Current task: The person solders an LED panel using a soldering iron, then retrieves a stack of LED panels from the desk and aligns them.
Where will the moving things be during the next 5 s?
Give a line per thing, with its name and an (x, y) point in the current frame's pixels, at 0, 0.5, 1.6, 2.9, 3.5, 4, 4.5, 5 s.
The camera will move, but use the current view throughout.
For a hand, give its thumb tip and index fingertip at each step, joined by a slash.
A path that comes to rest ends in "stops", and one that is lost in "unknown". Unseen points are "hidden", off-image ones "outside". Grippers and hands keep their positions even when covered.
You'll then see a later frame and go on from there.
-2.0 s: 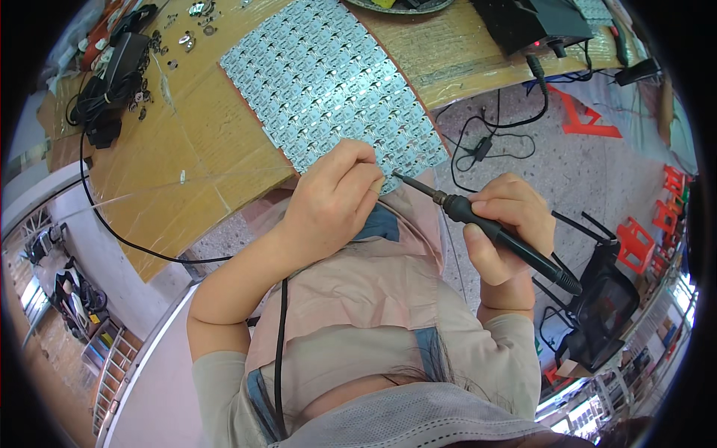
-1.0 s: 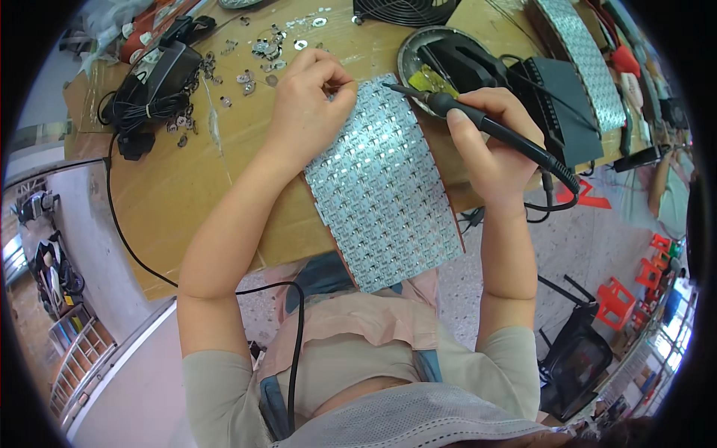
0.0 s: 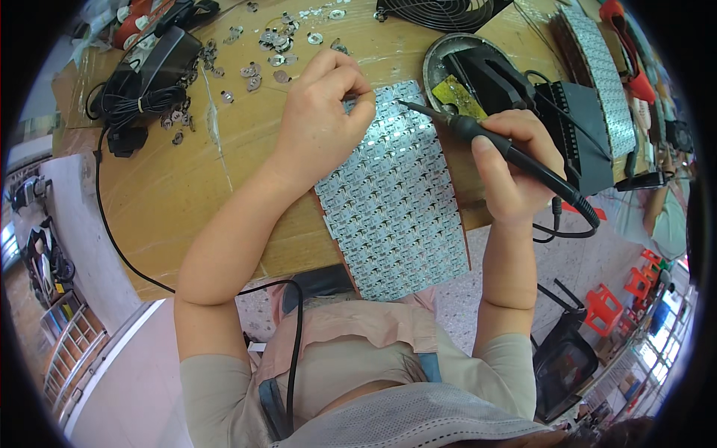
black soldering iron: (497, 143) (489, 140) (493, 135) (494, 165) (497, 179) (504, 200) (507, 214) (502, 216)
thin solder wire: (255, 84) (264, 82) (256, 77) (255, 105) (256, 106) (252, 106) (252, 109) (258, 108)
left hand: (365, 95)/(362, 92) (375, 103)/(371, 103) (367, 94)/(361, 91) (375, 122)/(372, 120) (384, 135)/(381, 133) (391, 149)/(387, 146) (392, 155)/(391, 151) (399, 163)/(400, 159)
right hand: (476, 136)/(489, 124) (468, 136)/(480, 123) (473, 131)/(484, 118) (473, 161)/(489, 147) (479, 176)/(494, 162) (486, 195)/(501, 182) (487, 209)/(503, 193) (482, 212)/(501, 197)

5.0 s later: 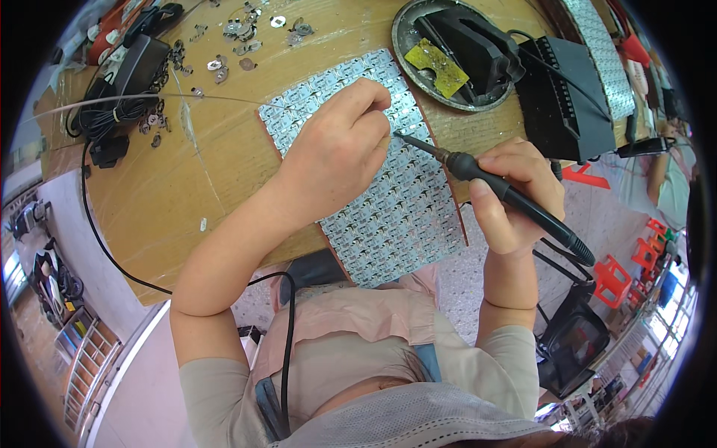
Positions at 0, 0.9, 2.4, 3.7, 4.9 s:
black soldering iron: (494, 184) (509, 206) (500, 216) (500, 217) (509, 254)
thin solder wire: (224, 99) (206, 150) (230, 166) (236, 171) (241, 188)
left hand: (378, 137)/(377, 132) (375, 180)/(372, 177) (390, 164)/(388, 161) (387, 164)/(386, 160) (391, 197)/(392, 194)
right hand: (472, 181)/(491, 162) (491, 201)/(508, 190) (479, 214)/(496, 196) (480, 217)/(496, 197) (493, 250)/(509, 235)

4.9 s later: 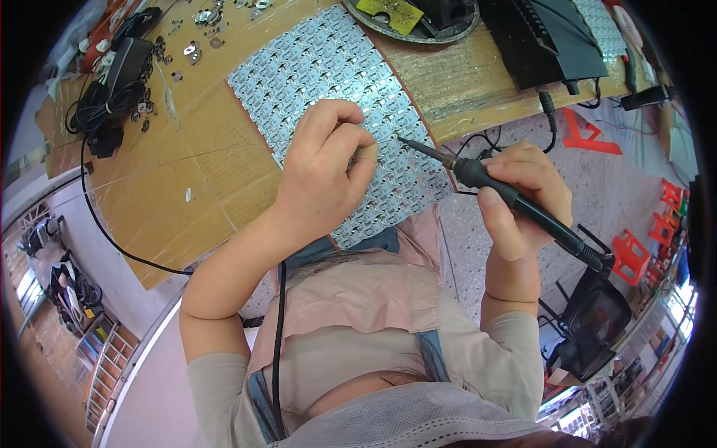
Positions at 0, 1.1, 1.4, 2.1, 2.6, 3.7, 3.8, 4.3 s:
black soldering iron: (501, 192) (498, 203) (505, 213) (501, 222) (504, 223) (504, 236) (502, 237) (509, 254)
thin solder wire: (213, 150) (221, 155) (218, 159) (231, 154) (224, 162) (236, 170) (236, 171) (245, 191)
left hand: (366, 146)/(364, 141) (381, 156)/(383, 150) (380, 161)/(382, 155) (390, 173)/(393, 168) (385, 173)/(389, 168) (396, 184)/(402, 179) (395, 183)/(402, 177) (398, 200)/(403, 196)
right hand: (482, 189)/(497, 168) (481, 199)/(497, 184) (487, 209)/(503, 197) (485, 220)/(500, 207) (488, 219)/(504, 206) (486, 232)/(502, 221) (486, 236)/(500, 221) (493, 251)/(509, 240)

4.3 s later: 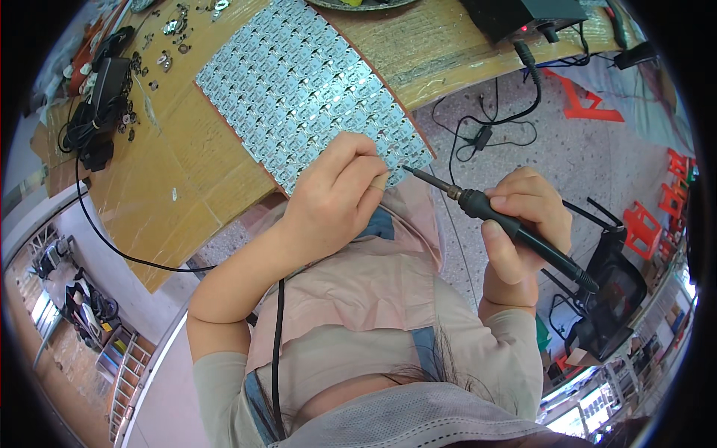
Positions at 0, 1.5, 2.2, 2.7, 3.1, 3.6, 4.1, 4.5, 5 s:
black soldering iron: (502, 222) outside (415, 9) (430, 2) outside outside outside outside (378, 0)
silver LED panel sheet: (310, 96) (318, 107) (293, 124) stops
thin solder wire: (218, 181) (166, 79) (142, 98) (157, 70) (168, 67) (164, 65) (170, 61) (170, 66) (169, 67)
left hand: (378, 175)/(380, 169) (283, 30)/(275, 27) (253, 29)/(245, 28) (258, 26)/(251, 26) (263, 28)/(256, 29) (264, 28)/(257, 28) (266, 25)/(259, 26) (264, 26)/(256, 26) (276, 31)/(268, 30)
right hand: (484, 219)/(500, 206) (400, 7)/outside (398, 14)/outside (413, 9)/outside (349, 2)/outside outside outside outside (354, 7)/outside

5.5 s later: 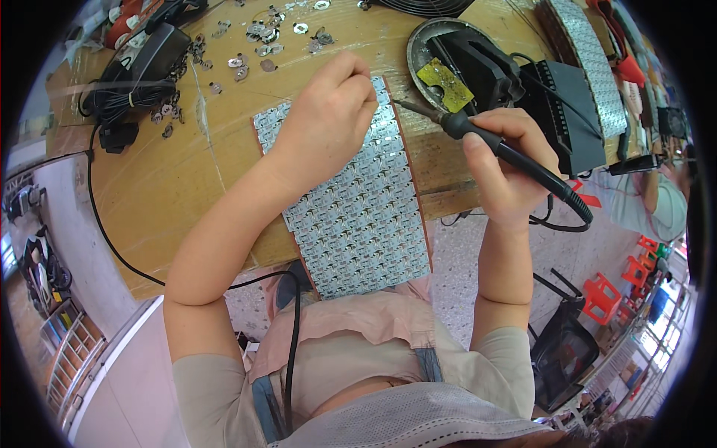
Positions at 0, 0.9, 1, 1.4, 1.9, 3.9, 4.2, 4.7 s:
black soldering iron: (486, 139) (493, 157) (490, 162) (487, 161) (493, 171) (497, 205) (494, 215) (497, 224)
thin solder wire: (241, 95) (229, 115) (233, 110) (237, 96) (239, 94) (226, 155) (233, 159) (230, 167)
left hand: (372, 102)/(367, 99) (372, 115)/(369, 110) (379, 123)/(376, 118) (380, 123)/(377, 119) (379, 130)/(377, 126) (380, 154)/(375, 151) (386, 165)/(384, 161) (389, 173)/(387, 169)
right hand: (468, 135)/(482, 122) (475, 153)/(489, 143) (475, 160)/(489, 148) (468, 158)/(481, 145) (477, 168)/(491, 156) (477, 199)/(492, 190) (476, 210)/(491, 197) (481, 220)/(495, 207)

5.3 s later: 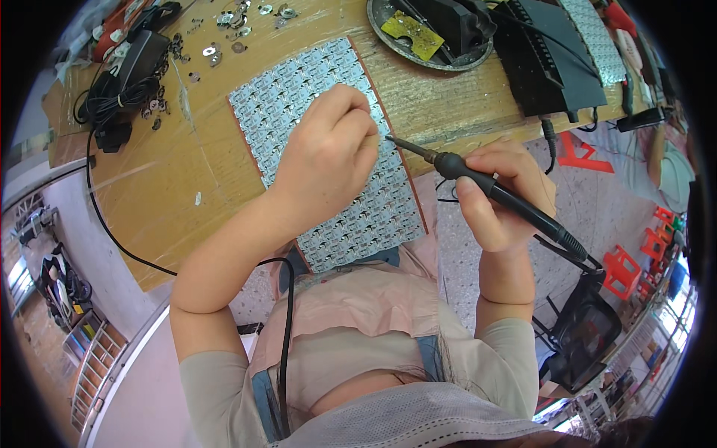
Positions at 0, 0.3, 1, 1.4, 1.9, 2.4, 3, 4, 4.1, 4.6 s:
black soldering iron: (483, 183) (497, 195) (486, 202) (493, 219) (499, 225) (492, 235) (496, 245) (496, 255) (494, 255) (489, 256)
thin solder wire: (213, 137) (214, 120) (218, 143) (223, 151) (221, 147) (228, 159) (228, 161) (227, 182) (234, 183) (236, 183)
left hand: (371, 135)/(370, 130) (362, 146)/(360, 142) (376, 157)/(371, 154) (385, 168)/(384, 164) (378, 173)/(380, 168) (388, 187)/(393, 181) (390, 186)/(393, 182) (390, 196)/(390, 194) (396, 196)/(396, 194) (395, 200)/(396, 197)
right hand: (462, 180)/(478, 163) (480, 192)/(496, 175) (465, 198)/(483, 180) (475, 212)/(490, 198) (479, 220)/(495, 205) (472, 230)/(488, 216) (479, 238)/(494, 225) (481, 248)/(495, 236) (479, 247)/(493, 235) (475, 248)/(489, 237)

